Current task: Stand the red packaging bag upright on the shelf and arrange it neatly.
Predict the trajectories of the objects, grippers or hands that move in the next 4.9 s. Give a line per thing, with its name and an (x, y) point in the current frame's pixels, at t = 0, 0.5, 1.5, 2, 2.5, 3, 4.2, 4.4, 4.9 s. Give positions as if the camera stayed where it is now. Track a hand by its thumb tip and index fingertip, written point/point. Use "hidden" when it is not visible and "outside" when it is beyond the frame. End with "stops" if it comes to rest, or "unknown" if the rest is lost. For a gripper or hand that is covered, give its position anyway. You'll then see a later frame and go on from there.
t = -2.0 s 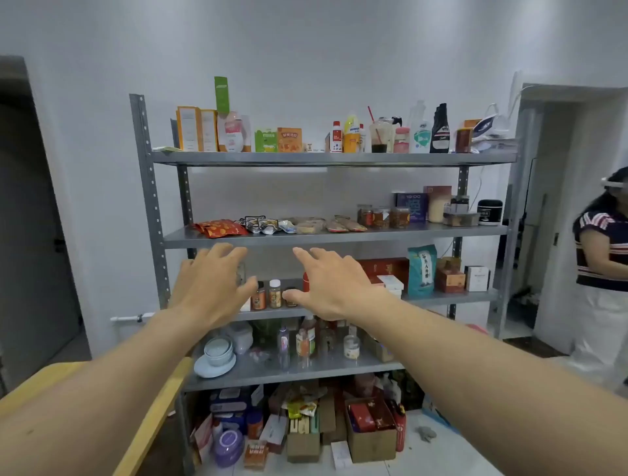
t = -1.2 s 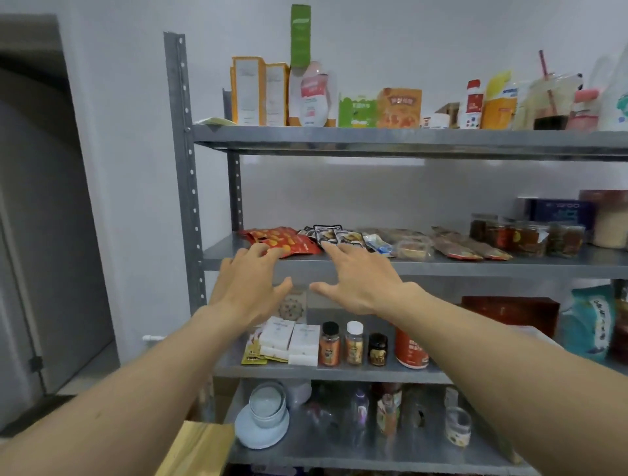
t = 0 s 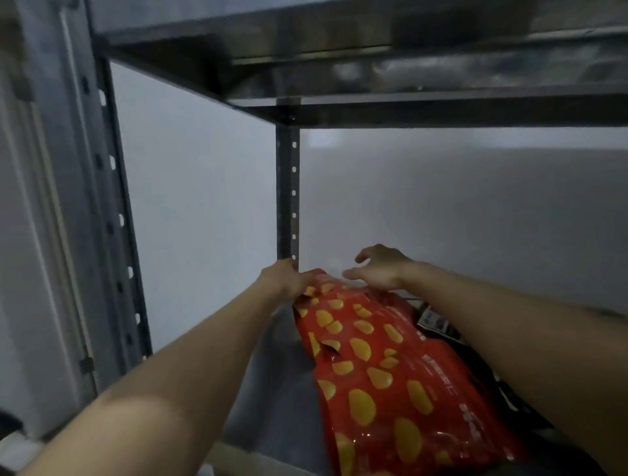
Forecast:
red snack pouch: (322, 283) (322, 266) (349, 256) (342, 263) (342, 263) (342, 263) hidden hidden hidden
red snack pouch: (337, 310) (337, 310) (337, 310) (340, 321) (329, 332) (320, 288) (335, 276) stops
red snack pouch: (407, 407) (407, 407) (407, 407) (407, 407) (407, 407) (407, 407) (407, 407) (407, 407) (416, 444)
left hand: (324, 273)/(301, 269) (326, 286)/(310, 268) (336, 262)/(312, 242) (342, 311)/(329, 305) (324, 317)/(311, 318) (314, 289)/(293, 279) (348, 300)/(328, 307) (376, 315)/(353, 317) (422, 444)/(359, 389)
right hand: (340, 270)/(358, 260) (333, 282)/(358, 264) (355, 275)/(377, 248) (351, 324)/(369, 291) (350, 322)/(373, 286) (327, 304)/(351, 283) (391, 282)/(415, 271) (408, 307)/(439, 311) (419, 440)/outside

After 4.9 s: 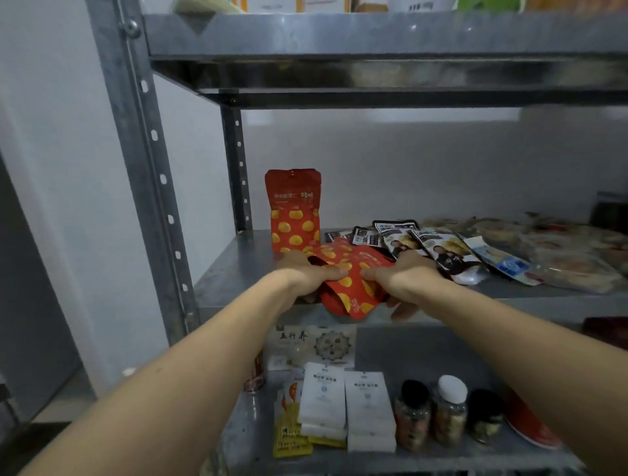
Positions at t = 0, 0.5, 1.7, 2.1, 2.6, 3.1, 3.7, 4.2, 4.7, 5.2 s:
red snack pouch: (332, 255) hidden (310, 245) (296, 229) stops
red snack pouch: (355, 281) (363, 235) (384, 206) (375, 215) (369, 219) (305, 239) (292, 238) stops
left hand: (358, 266)/(322, 268) (345, 247)/(327, 246) (314, 262)/(292, 246) (312, 260)/(282, 232) (307, 257)/(278, 228) (283, 265)/(249, 233) (269, 219)/(283, 226) (293, 234)/(293, 229) (301, 254)/(289, 232) (293, 277)/(279, 275)
right hand: (356, 270)/(385, 283) (349, 246)/(358, 240) (373, 219)/(382, 204) (365, 232)/(374, 213) (361, 238)/(370, 216) (298, 258)/(312, 228) (317, 214)/(339, 210) (294, 250)/(297, 227) (302, 264)/(304, 231) (345, 282)/(357, 250)

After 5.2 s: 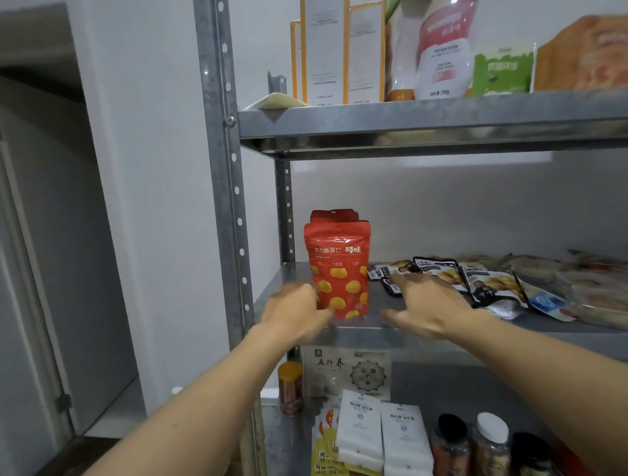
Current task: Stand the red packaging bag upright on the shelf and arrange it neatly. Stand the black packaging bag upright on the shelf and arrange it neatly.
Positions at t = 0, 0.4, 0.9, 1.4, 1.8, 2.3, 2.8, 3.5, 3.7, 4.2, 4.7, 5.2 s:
black chestnut pouch: (442, 274) (442, 274) (442, 274) (456, 276) (442, 246) (454, 225) (457, 219) (468, 219) stops
black chestnut pouch: (390, 269) (390, 269) (390, 269) (390, 269) (390, 269) (390, 269) (412, 266) (418, 242) (416, 243) (414, 243) (410, 243) (411, 217)
left hand: (337, 302)/(324, 301) (438, 316)/(411, 297) (461, 288)/(446, 279) (455, 286)/(450, 276) (441, 262)/(425, 247) (430, 242)/(426, 249) (419, 264)/(382, 270) (413, 234)/(392, 216) (409, 229)/(399, 221) (406, 259)/(400, 247) (400, 259)/(395, 246) (389, 252)/(384, 246)
right hand: (381, 308)/(392, 282) (443, 322)/(447, 280) (462, 295)/(459, 279) (464, 283)/(480, 286) (448, 263)/(455, 253) (453, 248)/(459, 234) (450, 241)/(458, 230) (456, 241)/(462, 230) (457, 241)/(462, 230) (456, 242)/(459, 230) (456, 243)/(459, 231) (451, 246)/(453, 234)

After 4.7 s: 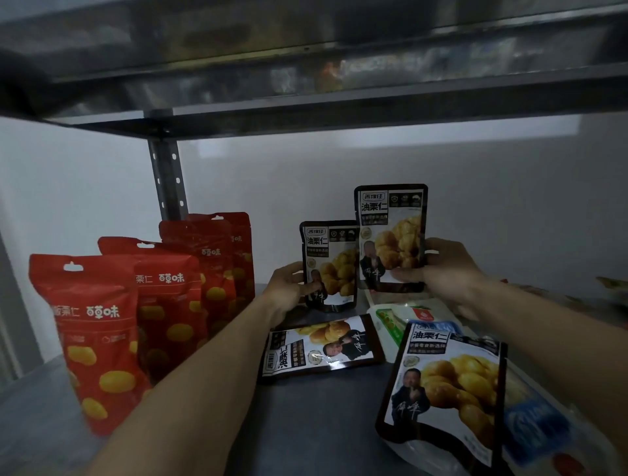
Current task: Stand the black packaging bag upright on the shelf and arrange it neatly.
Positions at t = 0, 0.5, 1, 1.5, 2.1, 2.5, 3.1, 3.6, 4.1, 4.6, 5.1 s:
black chestnut pouch: (391, 238) (381, 241) (332, 262) (324, 287) (322, 285) (323, 284) (278, 257) stops
black chestnut pouch: (330, 266) (324, 226) stops
black chestnut pouch: (320, 346) (320, 346) (320, 346) (320, 346) (320, 346) (320, 346) (299, 388) (279, 333) (342, 286) (435, 262) (445, 225)
black chestnut pouch: (444, 395) (444, 395) (444, 395) (444, 395) (444, 395) (444, 395) (444, 395) (444, 395) (444, 395) (448, 385) (336, 318)
left hand: (318, 289)/(317, 267) (295, 279)/(290, 269) (340, 326)/(326, 323) (319, 313)/(312, 307) (315, 313)/(314, 300) (313, 315)/(300, 294) (299, 372)/(288, 365) (294, 320)/(272, 298) (330, 296)/(316, 281) (454, 411)/(402, 368) (331, 376)/(319, 337)
right hand: (390, 274)/(400, 252) (379, 279)/(390, 256) (333, 298)/(348, 265) (334, 323)/(337, 292) (331, 320)/(338, 288) (329, 319)/(346, 284) (312, 403)/(334, 355) (289, 371)/(324, 308) (349, 319)/(368, 275) (421, 300)/(450, 256) (421, 272)/(452, 226)

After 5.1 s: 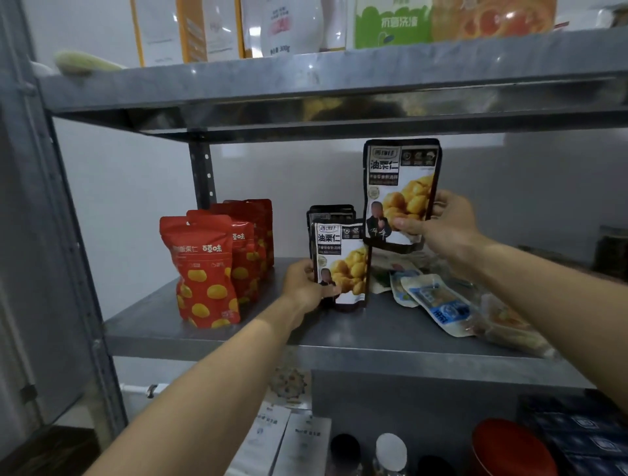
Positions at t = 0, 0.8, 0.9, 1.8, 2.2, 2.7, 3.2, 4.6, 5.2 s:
black chestnut pouch: (400, 194) (373, 231) (367, 235) (326, 270) (327, 270) (329, 274) (331, 275) (322, 272) (322, 272)
black chestnut pouch: (341, 263) (329, 255) (328, 255) (328, 240) stops
left hand: (340, 293)/(330, 274) (331, 280)/(320, 260) (324, 271)/(313, 256) (309, 283)/(310, 277) (309, 289)/(311, 280) (293, 259)/(303, 265) (290, 246)/(326, 257) (231, 288)/(234, 300) (190, 302)/(181, 281)
right hand: (391, 222)/(408, 199) (367, 254)/(379, 231) (361, 259)/(373, 234) (319, 298)/(329, 272) (319, 309)/(326, 280) (345, 287)/(348, 270) (360, 250)/(333, 271) (316, 267)/(322, 268) (222, 296)/(249, 277)

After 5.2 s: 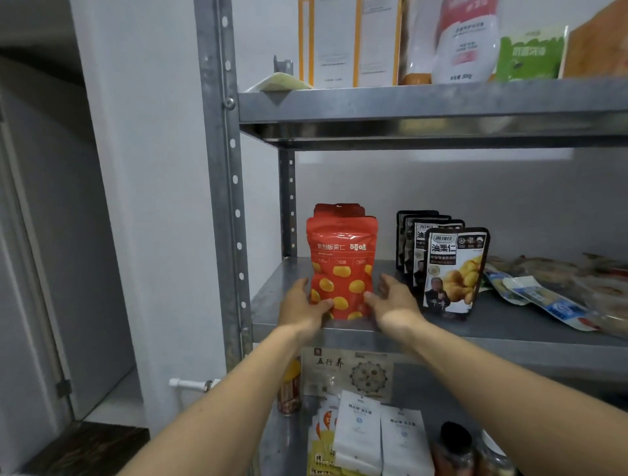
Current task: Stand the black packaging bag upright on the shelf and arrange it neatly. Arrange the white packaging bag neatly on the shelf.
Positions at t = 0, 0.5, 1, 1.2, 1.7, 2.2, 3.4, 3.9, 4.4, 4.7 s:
white and blue peanut packet: (553, 302) (553, 302) (553, 302) (553, 302) (553, 302) (553, 302) (536, 316) (527, 320) (532, 321) (533, 321)
white and green snack packet: hidden hidden hidden hidden (461, 273) (461, 273) (461, 273) (461, 273) (486, 266) (502, 255)
left hand: (337, 295)/(315, 276) (340, 297)/(327, 284) (344, 324)/(330, 315) (382, 329)/(360, 307) (609, 367)/(558, 323) (591, 318)/(561, 294) (543, 287)/(508, 268) (526, 286)/(489, 271) (536, 288)/(502, 277) (538, 288)/(505, 281)
right hand: (365, 290)/(377, 274) (368, 297)/(364, 288) (378, 325)/(386, 293) (394, 337)/(402, 290) (614, 371)/(597, 314) (627, 324)/(599, 300) (515, 273)/(509, 268) (512, 269)/(512, 268) (523, 276)/(520, 272) (528, 255)/(526, 252)

